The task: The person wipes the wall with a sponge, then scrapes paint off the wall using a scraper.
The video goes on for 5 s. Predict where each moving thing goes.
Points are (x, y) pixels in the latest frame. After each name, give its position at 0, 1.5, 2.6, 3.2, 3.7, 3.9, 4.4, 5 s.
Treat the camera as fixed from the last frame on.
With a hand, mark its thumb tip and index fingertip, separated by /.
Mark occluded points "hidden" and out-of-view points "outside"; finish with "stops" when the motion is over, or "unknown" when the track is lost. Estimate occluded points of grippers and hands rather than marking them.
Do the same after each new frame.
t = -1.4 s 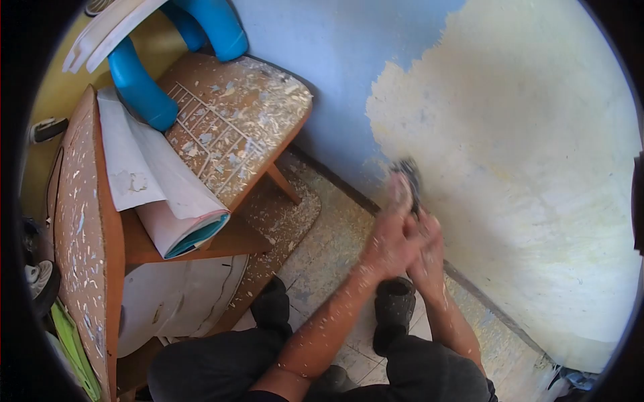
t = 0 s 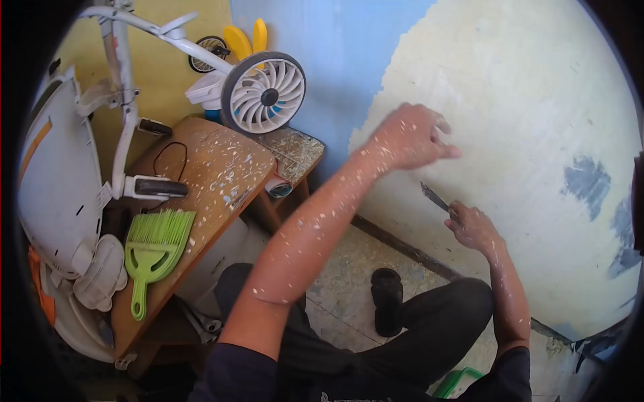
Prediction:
paint-flecked metal scraper: (441, 204) (368, 199) (366, 199) (366, 204) (368, 208) stops
left hand: (457, 156)/(442, 134) (371, 200)/(366, 200) (370, 202)/(368, 200) (369, 206)/(367, 202) (367, 211)/(367, 207) (368, 211)/(368, 209) (366, 209)/(368, 210) (366, 213)/(370, 219)
right hand: (449, 221)/(456, 214) (367, 213)/(367, 212) (365, 214)/(366, 212) (365, 216)/(365, 215) (363, 221)/(367, 215) (362, 220)/(365, 215) (363, 215)/(365, 212) (365, 221)/(366, 217)

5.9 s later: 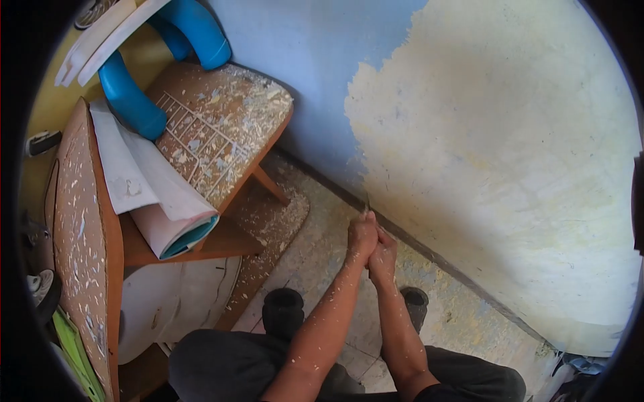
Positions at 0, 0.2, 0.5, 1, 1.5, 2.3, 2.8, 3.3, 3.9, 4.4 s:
paint-flecked metal scraper: (367, 209) (359, 205) (364, 208) (373, 204) (369, 195) (378, 204) (373, 191) (355, 166) (427, 142) (479, 98)
left hand: (366, 210)/(371, 217) (364, 209)/(366, 215) (368, 211)/(370, 218) (375, 213)/(362, 200) (378, 198)/(363, 193) (385, 204)/(374, 204) (381, 198)/(369, 194) (367, 177)/(357, 177) (398, 103)/(373, 93) (470, 86)/(455, 81)
right hand: (368, 223)/(363, 222) (363, 226)/(360, 224) (366, 230)/(363, 225) (364, 233)/(375, 213) (359, 224)/(370, 206) (365, 228)/(371, 222) (363, 220)/(371, 209) (351, 207)/(359, 199) (423, 167)/(428, 145) (486, 111)/(482, 114)

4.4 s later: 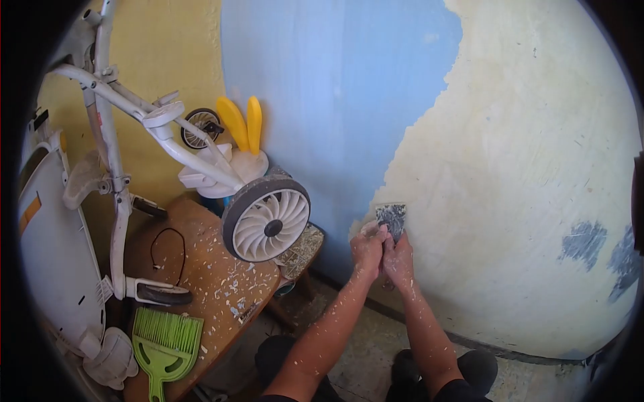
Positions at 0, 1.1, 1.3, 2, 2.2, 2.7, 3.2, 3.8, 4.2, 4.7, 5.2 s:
paint-flecked metal scraper: (389, 227) (396, 217) (395, 199) (379, 238) (373, 237) (362, 229) (362, 225) (362, 220) (365, 228) (363, 217) (360, 228)
left hand: (384, 225)/(383, 223) (385, 221)/(391, 231) (385, 208)/(393, 214) (389, 232)/(389, 235) (383, 237)/(385, 243) (374, 235)/(355, 219) (378, 239)/(358, 218) (370, 232)/(360, 214) (369, 239)/(362, 217) (368, 229)/(360, 207) (365, 239)/(357, 219)
right hand: (389, 232)/(394, 231) (390, 219)/(396, 213) (390, 205)/(395, 201) (381, 268)/(377, 240) (386, 281)/(378, 253) (389, 265)/(390, 236) (372, 279)/(369, 264) (389, 236)/(385, 206) (396, 211)/(382, 192) (395, 205)/(379, 190) (398, 209)/(385, 195)

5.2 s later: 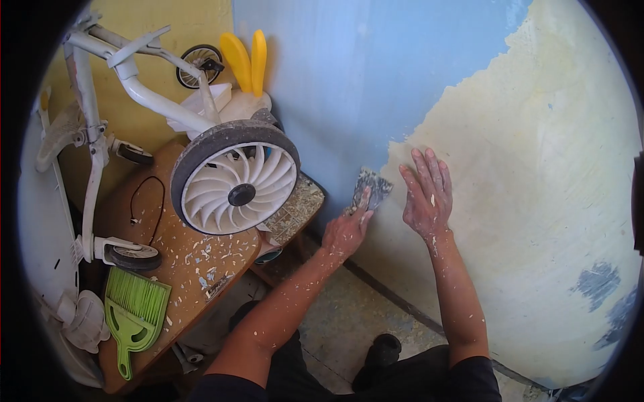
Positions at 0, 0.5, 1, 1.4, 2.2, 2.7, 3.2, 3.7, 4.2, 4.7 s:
paint-flecked metal scraper: (367, 198) (362, 204) (364, 193) (363, 181) (369, 166) (357, 204) (359, 195) (346, 212) (353, 209) (356, 198)
left hand: (370, 212)/(365, 186) (364, 218)/(360, 193) (365, 212)/(360, 196) (366, 206)/(360, 180) (369, 191)/(365, 163) (359, 217)/(358, 194) (366, 211)/(357, 190) (347, 226)/(345, 210) (353, 222)/(351, 204) (360, 208)/(356, 186)

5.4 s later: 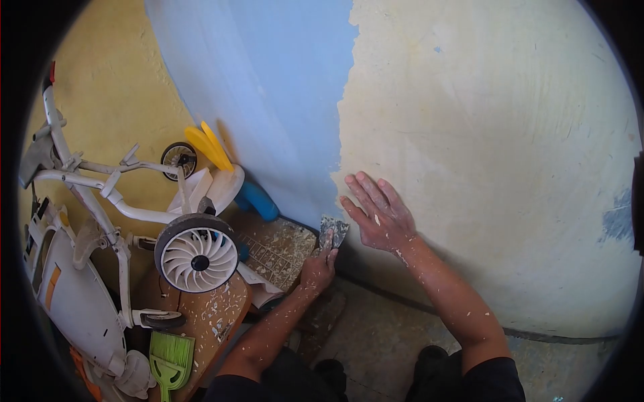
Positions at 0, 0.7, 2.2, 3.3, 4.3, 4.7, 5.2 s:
paint-flecked metal scraper: (331, 239) (330, 218) (323, 202) (317, 186) (324, 173) (325, 181) (321, 175)
left hand: (336, 252)/(329, 232) (338, 235)/(324, 209) (333, 215)/(321, 193) (327, 203)/(317, 186) (336, 194)/(324, 175) (332, 188)/(325, 182) (330, 188)/(321, 179)

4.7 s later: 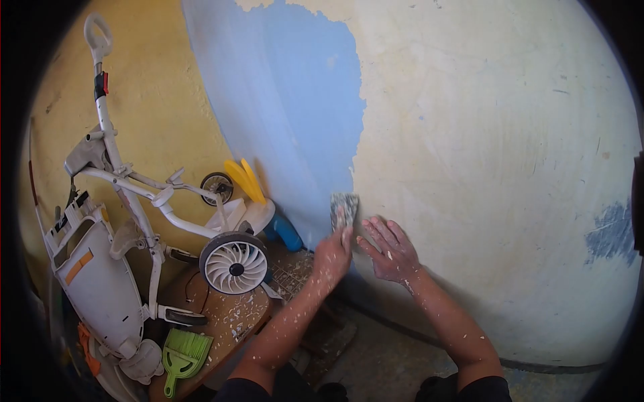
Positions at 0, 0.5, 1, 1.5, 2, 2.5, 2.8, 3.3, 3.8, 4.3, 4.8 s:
paint-flecked metal scraper: (343, 218) (340, 213) (328, 190) (334, 199) (334, 206) (336, 206) (335, 208) (336, 203) (343, 233) (337, 190) (338, 213)
left hand: (348, 224)/(343, 219) (347, 223)/(340, 216) (338, 208)/(329, 191) (342, 218)/(333, 199) (341, 218)/(338, 218) (343, 221)/(336, 208) (345, 220)/(341, 218) (345, 223)/(338, 210) (348, 238)/(344, 235) (346, 210)/(341, 201) (345, 224)/(337, 207)
right hand: (376, 251)/(362, 238) (371, 252)/(362, 238) (378, 250)/(363, 239) (371, 250)/(360, 236) (370, 254)/(361, 239) (375, 251)/(362, 235) (370, 220)/(356, 196) (371, 196)/(358, 175) stops

